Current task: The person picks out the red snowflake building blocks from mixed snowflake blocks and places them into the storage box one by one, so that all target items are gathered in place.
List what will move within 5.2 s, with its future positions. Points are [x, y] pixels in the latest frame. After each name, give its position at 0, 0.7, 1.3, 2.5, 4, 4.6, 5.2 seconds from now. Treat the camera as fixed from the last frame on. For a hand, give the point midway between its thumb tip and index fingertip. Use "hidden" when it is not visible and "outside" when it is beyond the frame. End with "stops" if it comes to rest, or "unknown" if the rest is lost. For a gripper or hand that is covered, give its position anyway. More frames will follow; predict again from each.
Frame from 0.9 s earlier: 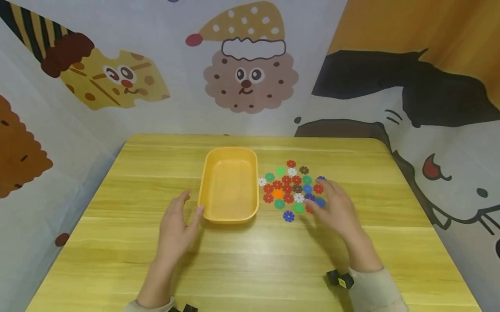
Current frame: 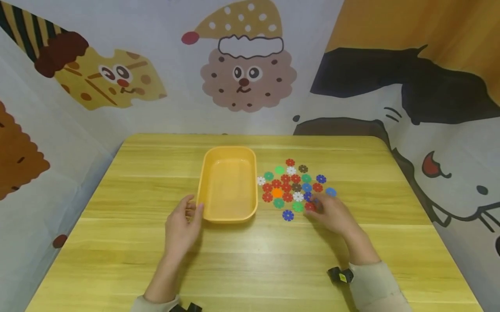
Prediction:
red snowflake block: [310, 206] [311, 207] [311, 207] [297, 195] [255, 172] [242, 165] [232, 164]
right hand: [309, 210] [311, 207] [312, 211] [293, 198] [252, 172] [240, 167] [230, 166]

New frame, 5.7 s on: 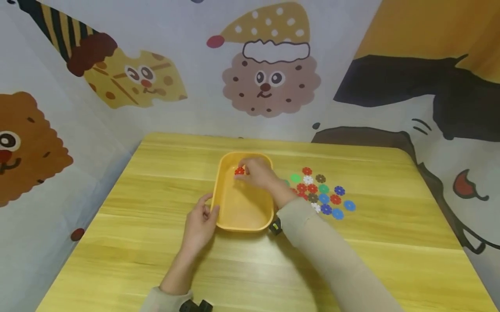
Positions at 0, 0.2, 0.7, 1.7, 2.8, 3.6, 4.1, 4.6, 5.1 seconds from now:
right hand: [237, 173] [235, 174] [238, 169] [258, 172] [280, 187] [282, 205] [282, 210] stops

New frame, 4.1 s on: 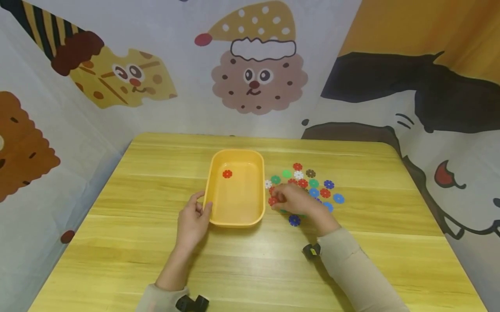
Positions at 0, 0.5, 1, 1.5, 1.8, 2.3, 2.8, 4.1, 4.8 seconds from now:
red snowflake block: [273, 201] [273, 202] [273, 201] [273, 189] [274, 181] [268, 174] [255, 173] [225, 177] [225, 183]
right hand: [273, 206] [273, 206] [271, 205] [272, 193] [272, 183] [267, 177] [253, 175] [225, 181] [225, 184]

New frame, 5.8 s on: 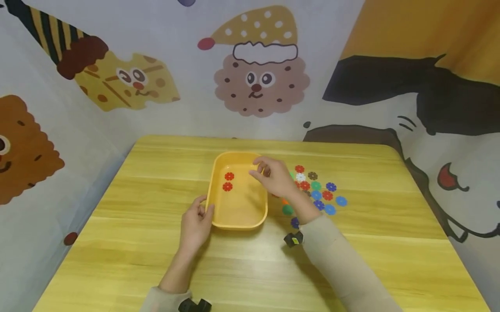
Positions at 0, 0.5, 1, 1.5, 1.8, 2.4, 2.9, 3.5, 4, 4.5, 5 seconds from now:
red snowflake block: [275, 194] [275, 194] [275, 194] [275, 194] [276, 193] [276, 193] [274, 195] [274, 194] [275, 181] [266, 179] [251, 181]
right hand: [251, 168] [268, 173] [274, 180] [275, 189] [274, 193] [274, 197] [272, 200] [272, 201] [272, 183] [264, 181] [249, 183]

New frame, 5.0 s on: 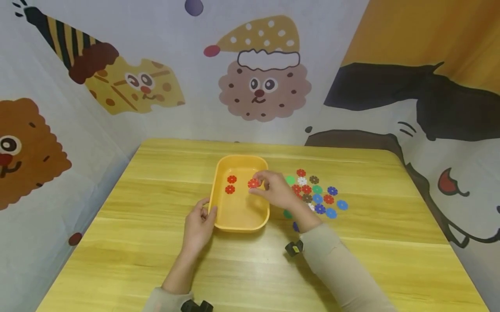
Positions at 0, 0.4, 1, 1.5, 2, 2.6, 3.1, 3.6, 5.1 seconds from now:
red snowflake block: [254, 183] [243, 184] [235, 183] [229, 189] [227, 197] stops
right hand: [252, 185] [241, 187] [232, 186] [227, 193] [227, 200] [225, 192] [236, 187] [250, 183] [285, 186]

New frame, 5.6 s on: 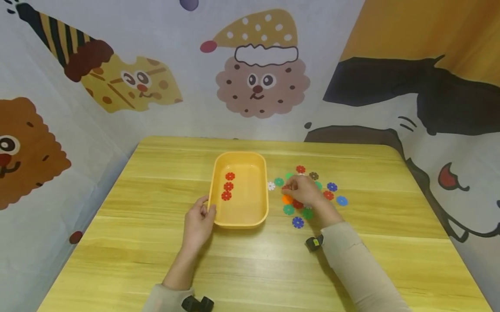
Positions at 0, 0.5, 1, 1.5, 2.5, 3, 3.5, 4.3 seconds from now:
red snowflake block: [287, 189] [286, 189] [286, 186] [285, 184] [265, 179] [255, 179] [240, 186] [226, 196]
right hand: [285, 190] [286, 190] [284, 188] [282, 187] [263, 180] [252, 180] [237, 188] [223, 201]

